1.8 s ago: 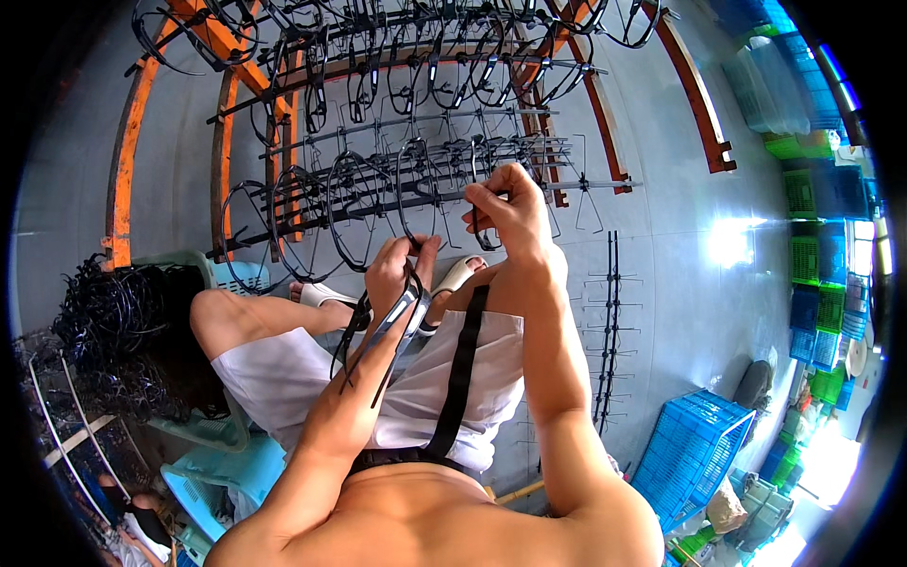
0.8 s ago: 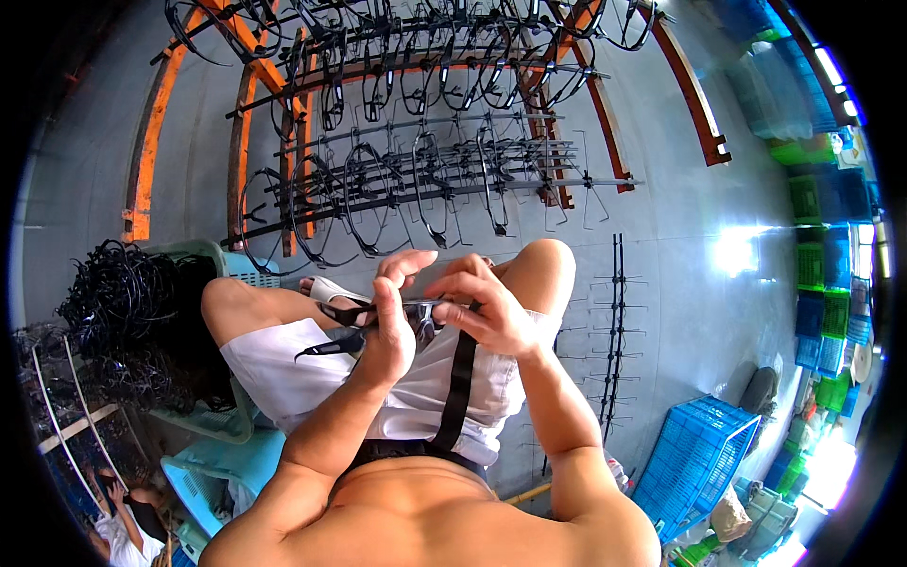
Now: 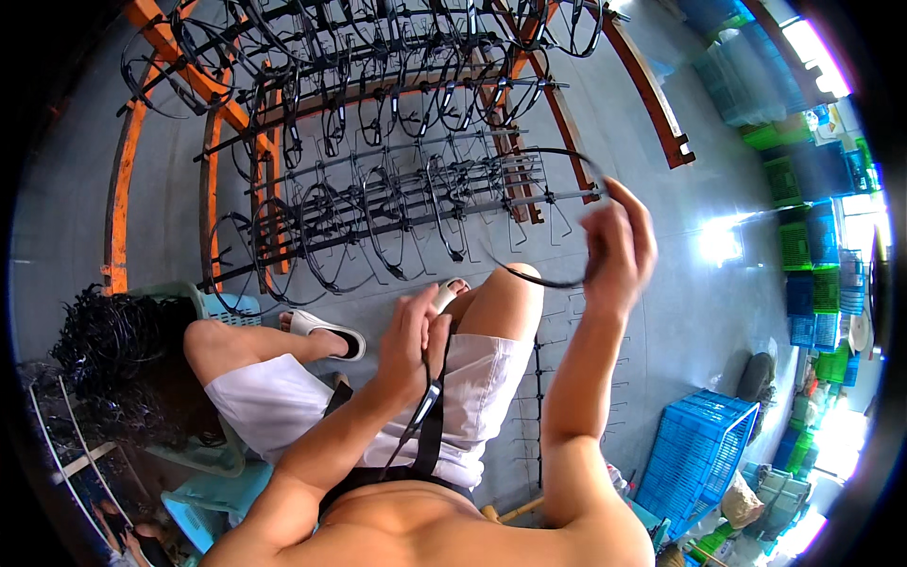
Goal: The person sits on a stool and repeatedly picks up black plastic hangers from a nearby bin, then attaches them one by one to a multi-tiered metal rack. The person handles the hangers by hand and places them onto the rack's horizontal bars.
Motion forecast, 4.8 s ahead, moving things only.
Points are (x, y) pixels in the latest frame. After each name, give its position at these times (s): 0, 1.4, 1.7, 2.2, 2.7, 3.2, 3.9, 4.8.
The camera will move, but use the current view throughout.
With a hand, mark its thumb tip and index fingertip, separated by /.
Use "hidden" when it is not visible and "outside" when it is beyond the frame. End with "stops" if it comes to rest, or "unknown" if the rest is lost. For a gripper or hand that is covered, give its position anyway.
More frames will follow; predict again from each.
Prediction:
black plastic hanger: (584, 167) (488, 192) (499, 204) (505, 208) (495, 192) stops
black plastic hanger: (428, 397) (458, 330) (463, 326) (467, 320) (404, 350) (598, 246) (540, 188) (522, 195)
left hand: (443, 319)/(436, 288) (459, 252)/(446, 263) (459, 249)/(444, 257) (465, 245)/(452, 255) (435, 280)/(430, 268) (509, 318)/(490, 271) (517, 244)/(504, 249) (515, 240)/(503, 245)
right hand: (611, 207)/(608, 181) (479, 192)/(480, 172) (490, 201)/(489, 179) (492, 205)/(490, 181) (506, 197)/(515, 179) (631, 294)/(600, 282) (561, 172)/(552, 185) (536, 183)/(530, 192)

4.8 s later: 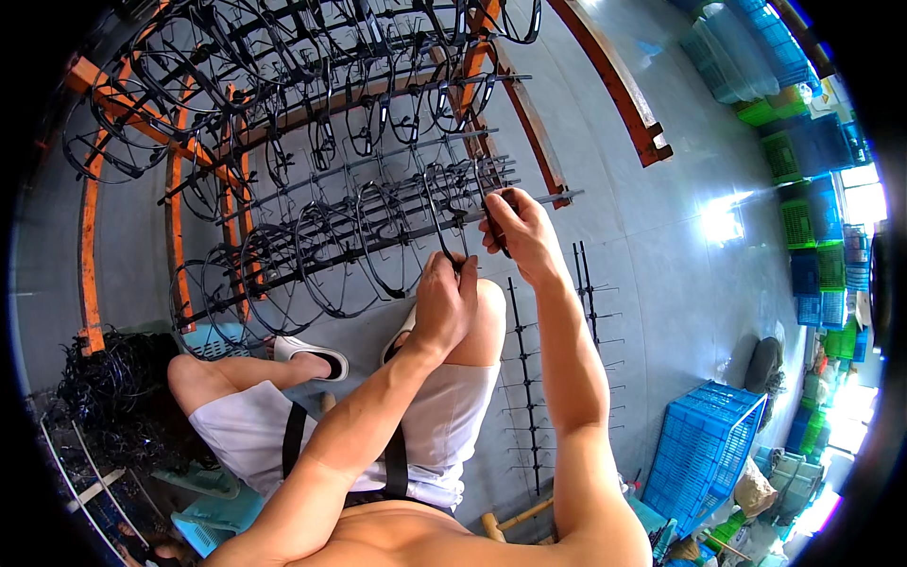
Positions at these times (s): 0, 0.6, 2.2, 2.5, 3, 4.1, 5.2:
black metal bar with hooks: (376, 247) (376, 247) (376, 247) (376, 247) (347, 243) (297, 270) (297, 270)
left hand: (472, 260)/(461, 266) (468, 260)/(457, 264) (461, 264)/(449, 265) (307, 356)/(302, 343) (193, 321)/(189, 314) (226, 380)/(232, 380) (194, 454)/(187, 443)
right hand: (491, 196)/(487, 205) (484, 259)/(508, 244) (492, 250)/(523, 225) (544, 233)/(547, 201) (556, 182)/(550, 168) (329, 379)/(335, 368) (163, 375)/(138, 354)

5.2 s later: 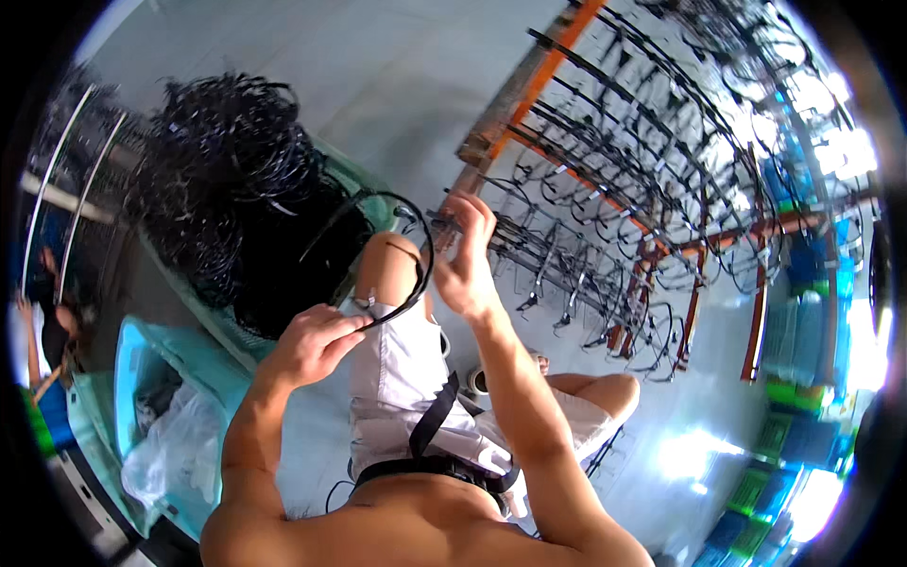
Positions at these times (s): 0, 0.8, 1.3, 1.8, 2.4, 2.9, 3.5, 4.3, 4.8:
black plastic hanger: (418, 227) (348, 336) (480, 250) (485, 232) (492, 233) (486, 241) (480, 259) stops
black plastic hanger: hidden hidden hidden hidden hidden hidden hidden (370, 327) (720, 360)
left hand: (360, 336)/(366, 320) (298, 322)/(295, 325) (269, 218)/(259, 230) (432, 279)/(428, 251) (470, 290)/(466, 264) (480, 283)/(479, 285) (298, 242)/(286, 225) (322, 373)/(339, 354) (293, 152)/(281, 105)
right hand: (427, 247)/(431, 205) (430, 367)/(395, 353) (501, 220)/(496, 221) (494, 222)/(493, 220) (499, 235)/(498, 232) (504, 230)/(502, 230) (470, 305)/(486, 295) (428, 334)/(405, 323) (703, 417)/(698, 388)

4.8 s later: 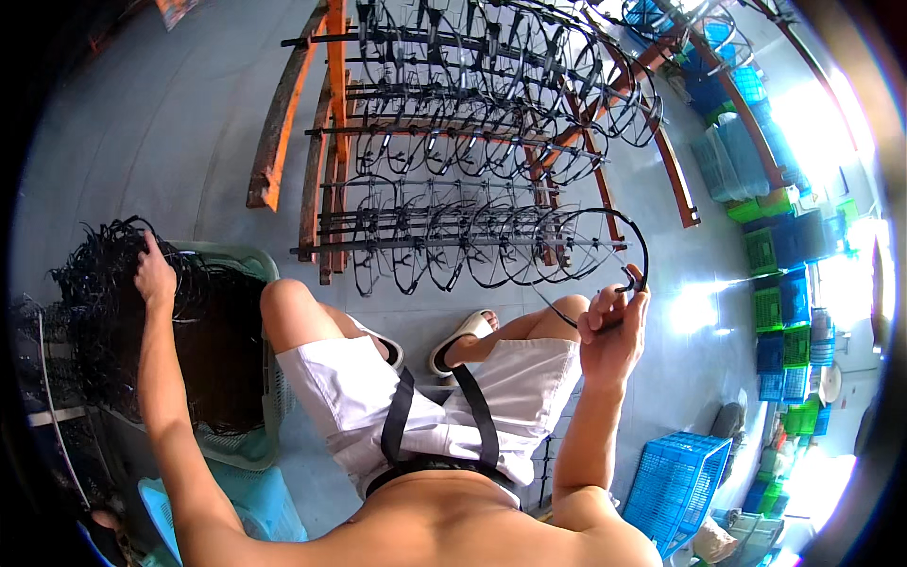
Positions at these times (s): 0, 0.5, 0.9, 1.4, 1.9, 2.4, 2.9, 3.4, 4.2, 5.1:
black plastic hanger: (631, 230) (406, 216) (395, 217) (398, 213) (398, 215) (396, 235) stops
bunch of black plastic hangers: (135, 248) (182, 324) (251, 363) (272, 346) (327, 321) (315, 280) (295, 291) (298, 345) (342, 341) (342, 339)
black plastic hanger: hidden hidden hidden hidden hidden hidden hidden (476, 289) (446, 219) (448, 221)
left hand: (173, 267)/(143, 235) (203, 350)/(186, 344) (259, 381)/(256, 367) (334, 371)/(318, 365) (376, 301)/(375, 292) (381, 274)/(376, 278) (350, 274)/(354, 273) (341, 319)/(343, 284) (385, 297)/(378, 285) (385, 294)/(377, 283)
right hand: (649, 295)/(628, 267) (404, 240)/(399, 227) (399, 234)/(385, 225) (401, 229)/(387, 219) (402, 240)/(386, 227) (397, 274)/(388, 250) (402, 298)/(407, 253) (497, 301)/(480, 297) (449, 225)/(441, 219) (451, 236)/(442, 227)

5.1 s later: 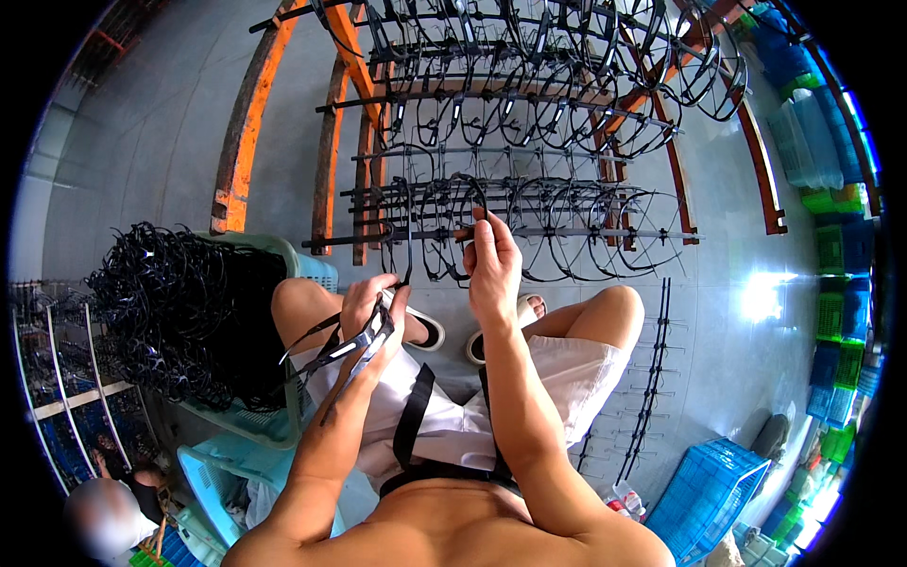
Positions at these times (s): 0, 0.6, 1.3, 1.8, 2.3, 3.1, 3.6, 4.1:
bunch of black plastic hangers: (354, 340) (351, 323) (333, 347) (374, 400) (389, 345) hidden hidden hidden
black plastic hanger: (478, 206) (482, 219) (484, 223) (484, 223) (484, 223) (484, 223) (484, 223) hidden
black plastic hanger: hidden hidden (393, 365) (644, 281) (541, 205) (536, 218) stops
black plastic hanger: hidden hidden hidden hidden hidden (398, 330) (410, 357) (616, 257)
left hand: (405, 290)/(394, 279) (406, 274)/(393, 261) (390, 348)/(416, 306) (450, 353)/(445, 305) (467, 281)/(459, 266) (468, 270)/(458, 256) (438, 309)/(475, 292) (527, 288)/(518, 258)
right hand: (482, 222)/(473, 210) (466, 272)/(478, 245) (402, 368)/(395, 349) (650, 323)/(634, 310) (548, 228)/(536, 210) (517, 272)/(523, 251) (466, 366)/(459, 327) (639, 267)/(628, 260)

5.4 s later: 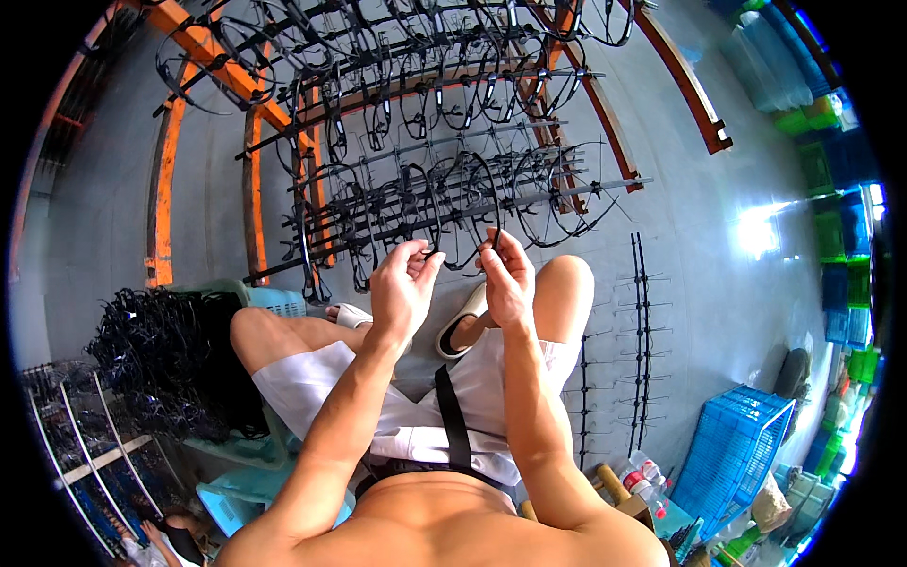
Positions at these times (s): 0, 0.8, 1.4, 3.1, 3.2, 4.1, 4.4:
black plastic hanger: hidden hidden (183, 341) (523, 159) (525, 159) (538, 189) (534, 193)
bunch of black plastic hangers: hidden hidden hidden (222, 359) (220, 353) (414, 334) (394, 320)
left hand: (439, 256)/(424, 245) (367, 278)/(352, 264) (199, 379)/(203, 374) (278, 412)/(265, 381) (287, 410)/(272, 383) (434, 272)/(422, 261) (429, 257)/(416, 253)
right hand: (485, 251)/(488, 229) (547, 235)/(563, 216) (248, 365)/(251, 359) (537, 165)/(536, 156) (536, 164)/(535, 154) (540, 227)/(536, 203) (520, 253)/(534, 212)

